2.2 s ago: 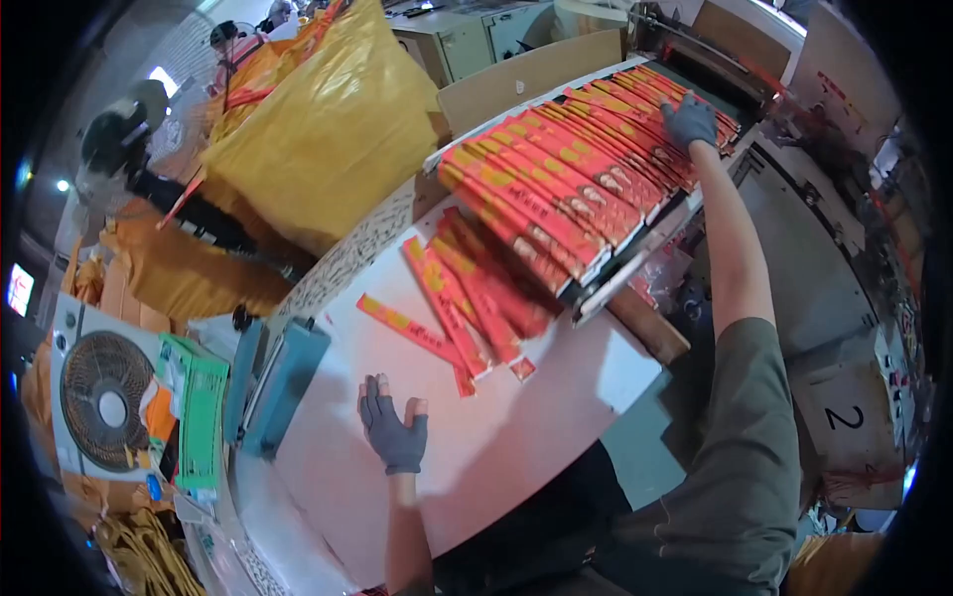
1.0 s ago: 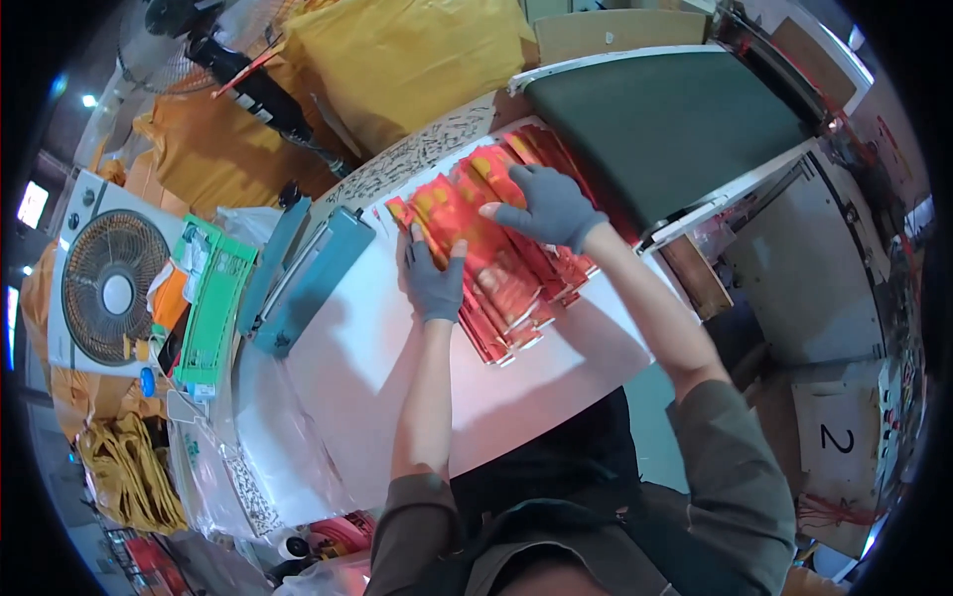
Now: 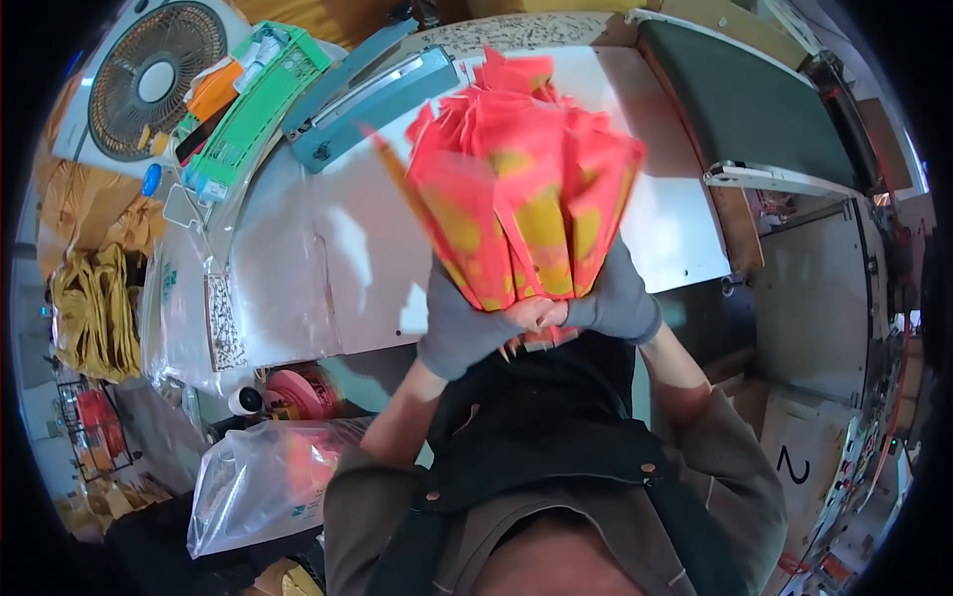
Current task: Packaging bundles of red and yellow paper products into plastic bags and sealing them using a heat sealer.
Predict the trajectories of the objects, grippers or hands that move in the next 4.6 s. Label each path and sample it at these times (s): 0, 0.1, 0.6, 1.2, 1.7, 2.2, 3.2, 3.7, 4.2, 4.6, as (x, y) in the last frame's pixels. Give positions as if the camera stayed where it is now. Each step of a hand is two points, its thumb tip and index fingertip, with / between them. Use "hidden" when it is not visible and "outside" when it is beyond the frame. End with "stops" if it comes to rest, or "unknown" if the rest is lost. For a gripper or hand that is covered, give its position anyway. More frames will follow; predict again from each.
bundle of red and yellow paper sleeves: (518, 201) (500, 194) (500, 324) (482, 360) (483, 362) (504, 359) (549, 330) (399, 286) (376, 251) (415, 183)
small clear plastic bag: hidden hidden hidden (280, 275) (275, 280) (349, 270) (548, 312) (404, 242) (373, 234) (411, 170)
teal heat sealer: (368, 101) (368, 101) (368, 101) (368, 101) (368, 101) (368, 101) (368, 101) (368, 101) (368, 101) (341, 96)
left hand: (543, 307)/(498, 235) (529, 295)/(489, 209) (545, 331)/(488, 218) (272, 314)/(265, 314) (235, 288)/(243, 291) (321, 279)/(334, 279) (498, 399)/(495, 391) (271, 131)/(273, 119) (358, 206)/(357, 166) (394, 137)/(401, 130)
right hand: (539, 324)/(561, 197) (527, 308)/(541, 170) (524, 317)/(509, 197) (438, 284)/(434, 288) (441, 281)/(433, 280) (457, 276)/(454, 270) (559, 396)/(551, 368) (642, 141)/(625, 130) (436, 185)/(404, 141) (377, 38)/outside

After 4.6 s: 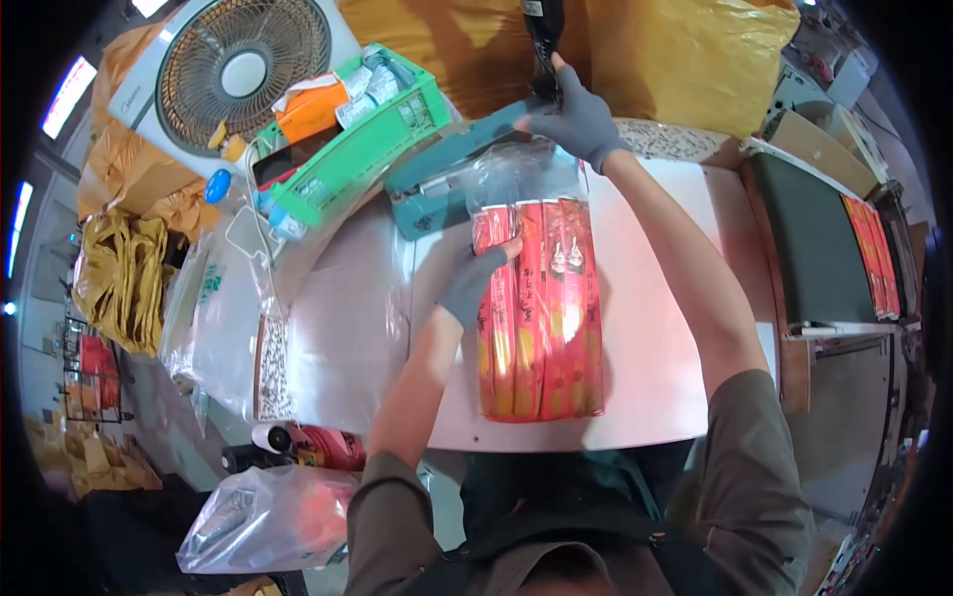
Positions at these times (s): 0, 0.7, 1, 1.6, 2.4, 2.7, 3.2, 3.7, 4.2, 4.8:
bundle of red and yellow paper sleeves: (539, 308) (519, 266) (506, 286) (456, 318) stops
bundle of red and yellow paper sleeves: (874, 256) (874, 256) (874, 256) (874, 256) (874, 256) (874, 256) (874, 256) (775, 233) (791, 232) (686, 259)
small clear plastic bag: (536, 291) (518, 259) (506, 274) (456, 308) stops
left hand: (517, 241)/(517, 228) (461, 230)/(465, 215) (453, 283)/(462, 279) (605, 273)/(585, 240) (626, 251)/(619, 224) (625, 253)/(616, 225) (606, 262)/(592, 236) (603, 255)/(588, 229) (638, 247)/(627, 213) (639, 241)/(607, 202)
right hand: (516, 117)/(552, 59) (521, 116)/(533, 115) (545, 196)/(552, 155) (659, 384)/(673, 369) (672, 388)/(680, 374) (668, 386)/(676, 370) (771, 339)/(785, 319) (867, 255)/(880, 269) (831, 225)/(832, 227) (722, 212)/(736, 209)

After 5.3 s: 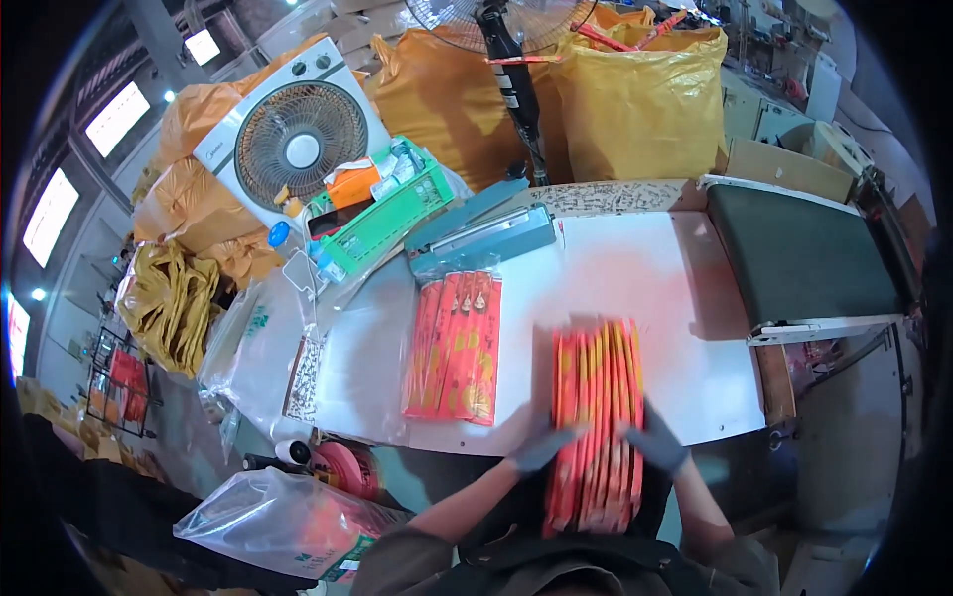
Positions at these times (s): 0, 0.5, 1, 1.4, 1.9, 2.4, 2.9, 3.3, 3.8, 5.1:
bundle of red and yellow paper sleeves: (596, 425) (588, 361) (515, 473) (485, 492) (484, 489) (498, 494) (517, 491) (537, 481) (535, 440) (467, 276)
small clear plastic bag: hidden hidden hidden hidden (378, 359) (372, 359) (453, 388) (547, 382) (568, 391) (504, 297)
left hand: (585, 426)/(582, 403) (576, 419)/(567, 350) (568, 469)/(567, 380) (435, 401)/(429, 369) (355, 385)/(351, 382) (338, 356)/(342, 357) (428, 373)/(437, 373) (547, 463)/(521, 460) (504, 375)/(507, 372) (475, 266)/(485, 269)
right hand: (612, 428)/(624, 384) (583, 424)/(603, 328) (586, 441)/(582, 360) (510, 412)/(508, 414) (510, 402)/(510, 407) (518, 400)/(517, 404) (532, 399)/(531, 394) (564, 429)/(579, 383) (649, 407)/(642, 388) (497, 180)/(513, 159)

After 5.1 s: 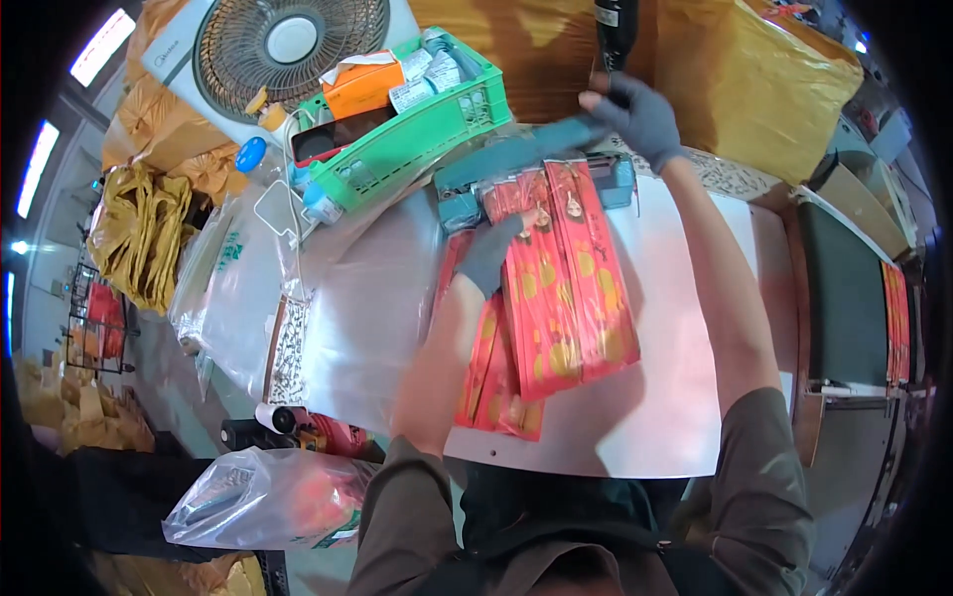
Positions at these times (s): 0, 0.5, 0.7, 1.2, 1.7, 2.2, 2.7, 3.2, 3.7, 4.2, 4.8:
bundle of red and yellow paper sleeves: (484, 372) (484, 372) (484, 372) (511, 390) (392, 464) (181, 478) (324, 519) hidden hidden hidden hidden
bundle of red and yellow paper sleeves: (563, 276) (571, 274) (544, 286) (519, 364) (387, 443) (170, 479) (313, 519) hidden hidden hidden hidden
bundle of red and yellow paper sleeves: (896, 320) (896, 320) (896, 320) (896, 320) (896, 320) (896, 320) (896, 320) (896, 320) (896, 320) (824, 289) (794, 284)
small clear plastic bag: (482, 368) (482, 368) (482, 368) (510, 381) (386, 459) (178, 476) (323, 520) hidden hidden hidden hidden
small clear plastic bag: (560, 268) (569, 267) (543, 276) (517, 351) (381, 435) (167, 476) (313, 519) hidden hidden hidden hidden
large clear plastic sack with green label: (271, 499) (271, 499) (271, 499) (271, 499) (271, 499) (290, 498) (275, 535) (275, 475) stops
left hand: (529, 221)/(537, 224) (535, 213)/(541, 208) (502, 203)/(507, 201) (478, 325)/(457, 289) (200, 464)/(187, 460) (197, 541)/(183, 521) outside/(209, 586) (176, 582)/(147, 575) (357, 397)/(337, 332) (621, 313)/(623, 278) (693, 307)/(703, 277)
right hand: (577, 111)/(597, 87) (591, 127)/(605, 125) (590, 159)/(608, 112) (564, 346)/(547, 325) (404, 418)/(384, 390) (177, 477)/(169, 462) (329, 525)/(312, 507) (251, 455)/(250, 439) (755, 379)/(750, 352) (882, 309)/(889, 316) (886, 323)/(890, 332)

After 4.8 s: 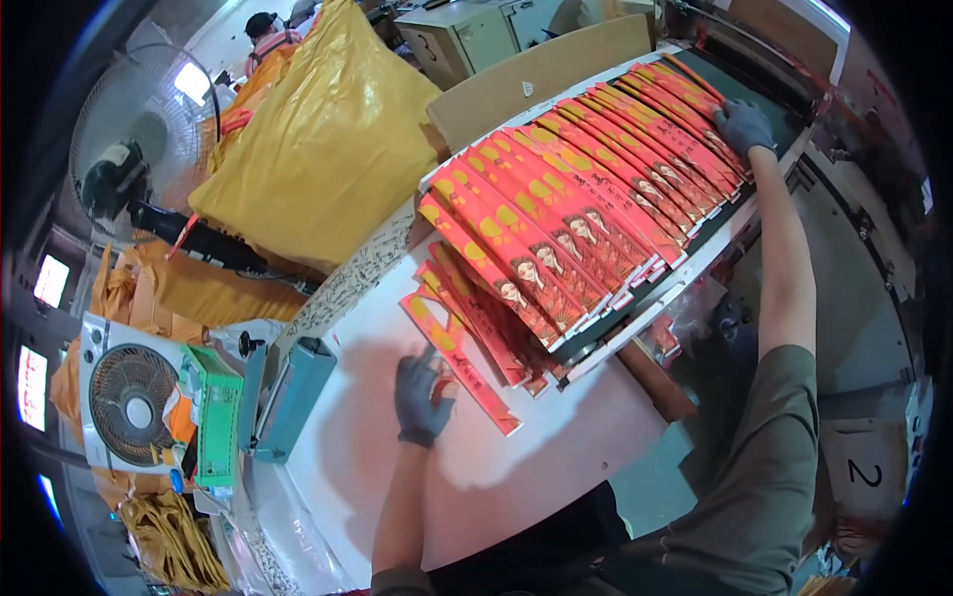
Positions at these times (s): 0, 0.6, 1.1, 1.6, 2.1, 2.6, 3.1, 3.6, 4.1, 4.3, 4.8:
bundle of red and yellow paper sleeves: (573, 209) (437, 341) (413, 367) (413, 446) (350, 533) outside outside outside outside outside (442, 586)
small clear plastic bag: hidden hidden hidden hidden hidden hidden hidden (307, 522) (276, 536) (335, 536) (362, 520)
left hand: (438, 380)/(424, 352) (391, 361)/(361, 351) (406, 371)/(366, 352) (419, 450)/(421, 425) (415, 579)/(388, 538) outside/(301, 527) (337, 559)/(326, 540) (304, 553)/(301, 553) (304, 557)/(315, 556) (350, 554)/(357, 555) (406, 563)/(396, 563)
right hand: (705, 106)/(723, 103) (441, 345)/(453, 288) (429, 334)/(443, 274) (427, 453)/(437, 400) (418, 590)/(394, 518) outside/(315, 539) (378, 560)/(382, 557) (375, 550)/(380, 549) (369, 557)/(366, 550) (376, 549)/(371, 541) (390, 533)/(380, 485)

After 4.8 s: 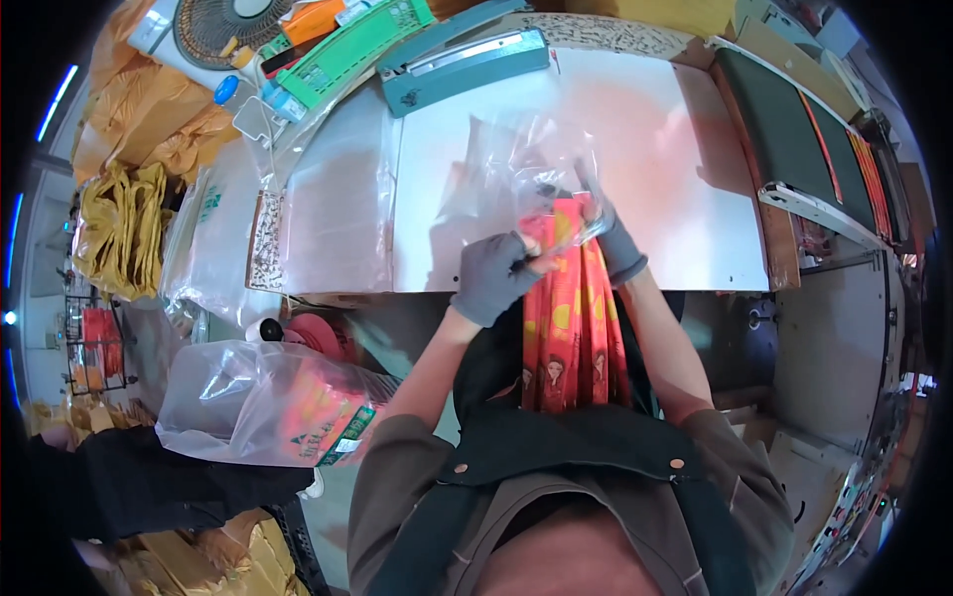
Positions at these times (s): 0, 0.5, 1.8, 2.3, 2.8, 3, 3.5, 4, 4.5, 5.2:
bundle of red and yellow paper sleeves: (572, 310) (589, 278) (493, 99) (489, 134) (457, 165) (457, 164) (488, 161) stops
small clear plastic bag: (539, 186) (582, 247) (490, 94) (487, 129) (457, 158) (457, 157) (489, 154) stops
teal heat sealer: (462, 61) (462, 61) (456, 57) (438, 68) (468, 59) stops
left hand: (544, 265)/(528, 261) (522, 284)/(524, 282) (459, 92)/(468, 95) (424, 124)/(441, 115) (400, 166)/(392, 155) (431, 149)/(414, 123) (618, 142)/(604, 115) (633, 122)/(617, 98) (624, 121)/(610, 99) (618, 130)/(604, 107)
right hand: (569, 215)/(560, 175) (643, 301)/(630, 265) (483, 4)/outside (482, 26)/(490, 24) (582, 173)/(585, 150) (676, 246)/(681, 233) (678, 239)/(684, 244) (676, 235)/(680, 252) (663, 233)/(671, 246) (787, 159)/(791, 143)

